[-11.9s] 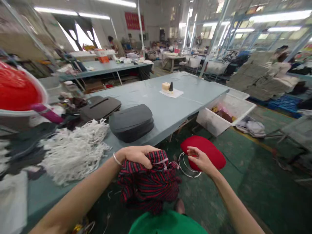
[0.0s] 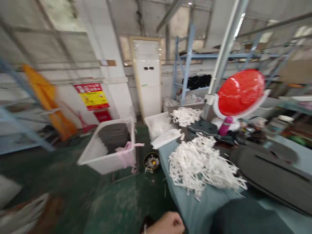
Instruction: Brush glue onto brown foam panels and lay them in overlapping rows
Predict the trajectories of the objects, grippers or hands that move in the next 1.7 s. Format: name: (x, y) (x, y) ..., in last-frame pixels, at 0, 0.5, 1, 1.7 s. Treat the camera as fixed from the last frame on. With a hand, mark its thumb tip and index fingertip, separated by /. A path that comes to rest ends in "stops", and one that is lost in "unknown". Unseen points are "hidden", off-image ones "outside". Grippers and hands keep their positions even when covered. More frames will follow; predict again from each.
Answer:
stack of brown slotted foam panels: (274, 178) (274, 178) (273, 179) (285, 191)
left hand: (185, 224)/(182, 227) (263, 159)/(250, 155) unknown

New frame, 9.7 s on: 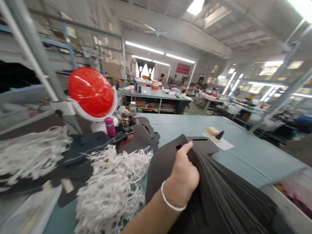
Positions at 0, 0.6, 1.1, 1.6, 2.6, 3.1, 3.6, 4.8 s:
stack of brown slotted foam panels: (202, 192) hidden hidden (183, 129) (175, 130) (173, 132) (177, 135) (177, 134)

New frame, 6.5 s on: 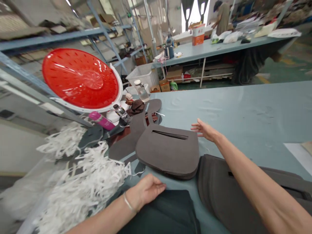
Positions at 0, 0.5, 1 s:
stack of brown slotted foam panels: (246, 198) (246, 198) outside
left hand: (159, 182)/(160, 176) (173, 193)/(175, 191) (223, 182)/(224, 186)
right hand: (197, 120)/(191, 127) (310, 170)/(303, 169) outside/(304, 198)

